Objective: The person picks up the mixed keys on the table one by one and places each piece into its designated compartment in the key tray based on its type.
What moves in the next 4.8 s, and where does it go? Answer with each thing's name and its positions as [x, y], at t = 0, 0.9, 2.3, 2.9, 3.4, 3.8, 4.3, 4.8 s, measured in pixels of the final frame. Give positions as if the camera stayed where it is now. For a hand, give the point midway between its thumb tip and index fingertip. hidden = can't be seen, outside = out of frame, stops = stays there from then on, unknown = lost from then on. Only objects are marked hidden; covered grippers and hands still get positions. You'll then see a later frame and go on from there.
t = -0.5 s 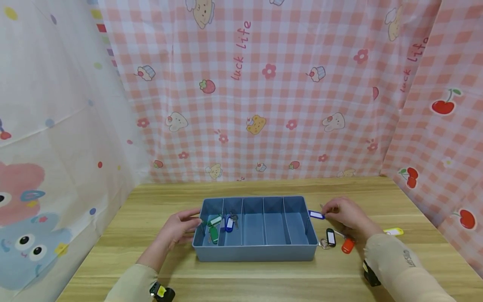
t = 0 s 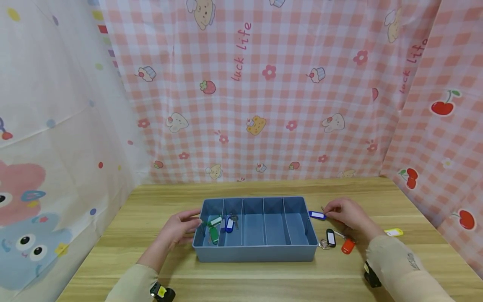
key with blue tag: [318, 216] [319, 214] [332, 206] [320, 201] [307, 200] [294, 199] [280, 202] [265, 206]
right hand: [319, 211] [321, 207] [327, 195] [317, 190] [304, 188] [292, 188] [278, 190] [261, 193]

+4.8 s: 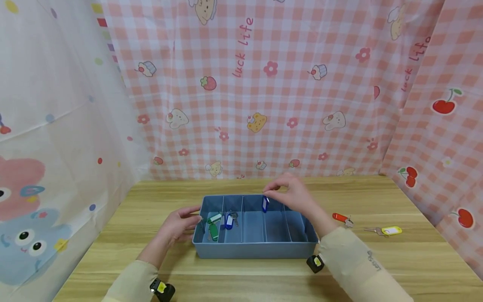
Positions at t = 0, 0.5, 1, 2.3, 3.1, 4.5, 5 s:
key with blue tag: [266, 203] [249, 207] [238, 212] [228, 220] [233, 235] stops
right hand: [262, 191] [246, 193] [234, 199] [227, 209] [230, 208] [241, 205] [253, 203]

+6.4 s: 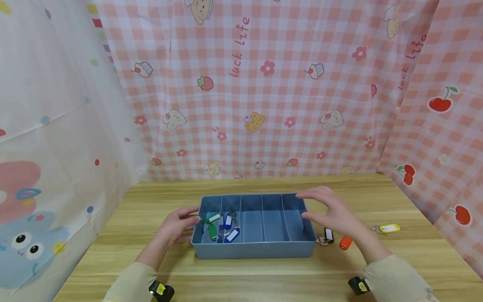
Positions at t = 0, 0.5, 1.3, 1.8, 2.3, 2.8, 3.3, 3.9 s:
right hand: [295, 204] [314, 207] [335, 218] [343, 221] [347, 227] [345, 233] stops

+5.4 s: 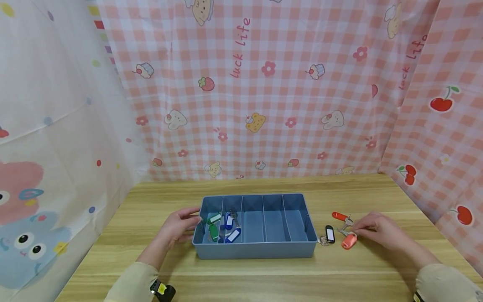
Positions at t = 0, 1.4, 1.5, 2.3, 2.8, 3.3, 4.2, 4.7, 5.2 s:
key with red tag: [349, 240] [351, 225] [350, 224] [337, 214] [329, 203] [320, 194] [293, 185] [279, 185] [267, 188]
right hand: [347, 227] [348, 214] [347, 213] [333, 203] [325, 193] [317, 184] [290, 175] [275, 176] [264, 178]

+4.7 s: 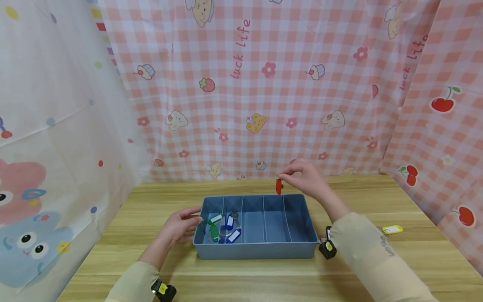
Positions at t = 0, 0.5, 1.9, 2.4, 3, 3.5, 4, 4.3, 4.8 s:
key with red tag: [279, 185] [268, 189] [257, 199] [258, 202] [253, 230] stops
right hand: [276, 176] [264, 179] [254, 189] [254, 192] [253, 192] [254, 192] [260, 192] [267, 192] [285, 192]

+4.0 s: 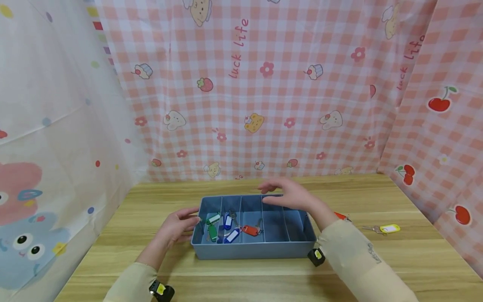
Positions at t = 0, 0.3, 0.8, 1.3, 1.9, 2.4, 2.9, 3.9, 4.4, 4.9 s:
right hand: [258, 192] [265, 192] [283, 192] [300, 192] [314, 195] [323, 199] [332, 203] [338, 212] stops

